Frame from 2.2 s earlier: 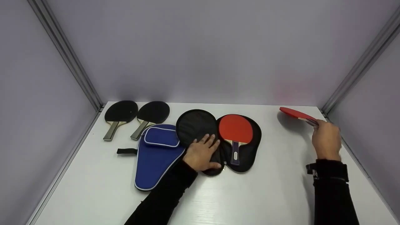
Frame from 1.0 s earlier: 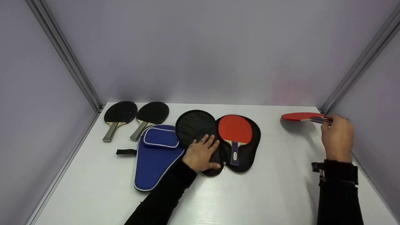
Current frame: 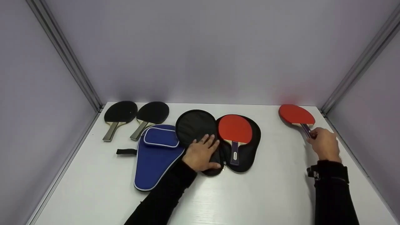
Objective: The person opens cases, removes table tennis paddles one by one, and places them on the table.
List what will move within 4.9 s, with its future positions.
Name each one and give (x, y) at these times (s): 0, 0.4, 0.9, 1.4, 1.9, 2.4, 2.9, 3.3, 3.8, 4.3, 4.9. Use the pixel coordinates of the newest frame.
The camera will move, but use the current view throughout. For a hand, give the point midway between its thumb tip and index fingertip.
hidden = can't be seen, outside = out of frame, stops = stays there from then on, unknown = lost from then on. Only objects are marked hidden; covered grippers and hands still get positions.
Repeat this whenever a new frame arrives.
red table tennis paddle: (235, 134) (235, 134) (235, 134) (235, 134) (235, 134) (235, 134) (235, 134) (236, 133) (238, 132) (240, 127) (245, 123)
right hand: (309, 136) (308, 140) (303, 125) (281, 122) (261, 129) (247, 138) (237, 149) (231, 157) (233, 156) (240, 144) (256, 130)

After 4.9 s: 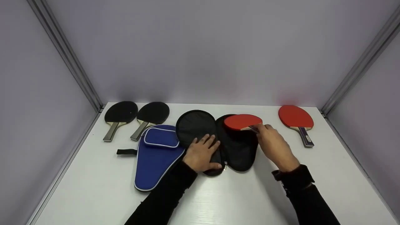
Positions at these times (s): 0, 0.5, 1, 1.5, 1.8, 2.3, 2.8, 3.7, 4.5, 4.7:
red table tennis paddle: (245, 124) (246, 118) (258, 112) (265, 115) (268, 117) (271, 115) (268, 113) (265, 119) stops
right hand: (256, 131) (259, 124) (271, 119) (277, 122) (278, 124) (283, 119) (281, 120) (277, 137) (270, 135) (263, 135)

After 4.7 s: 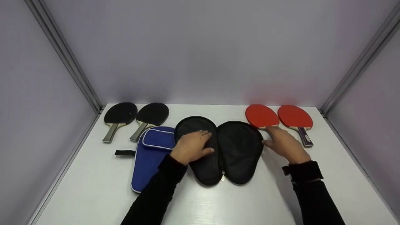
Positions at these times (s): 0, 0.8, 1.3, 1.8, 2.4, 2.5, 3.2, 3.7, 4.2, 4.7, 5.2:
black paddle case: (219, 149) (219, 150) (220, 149) (222, 149) (224, 152) (224, 152) (223, 155) (223, 156) (223, 158) stops
left hand: (212, 141) (184, 127) (187, 122) (194, 116) (208, 118) (209, 118) (215, 128) (212, 136) (214, 137) stops
right hand: (263, 135) (256, 156) (256, 156) (254, 155) (251, 156) (250, 157) (244, 160) (244, 158) (248, 149) (228, 177) (229, 191)

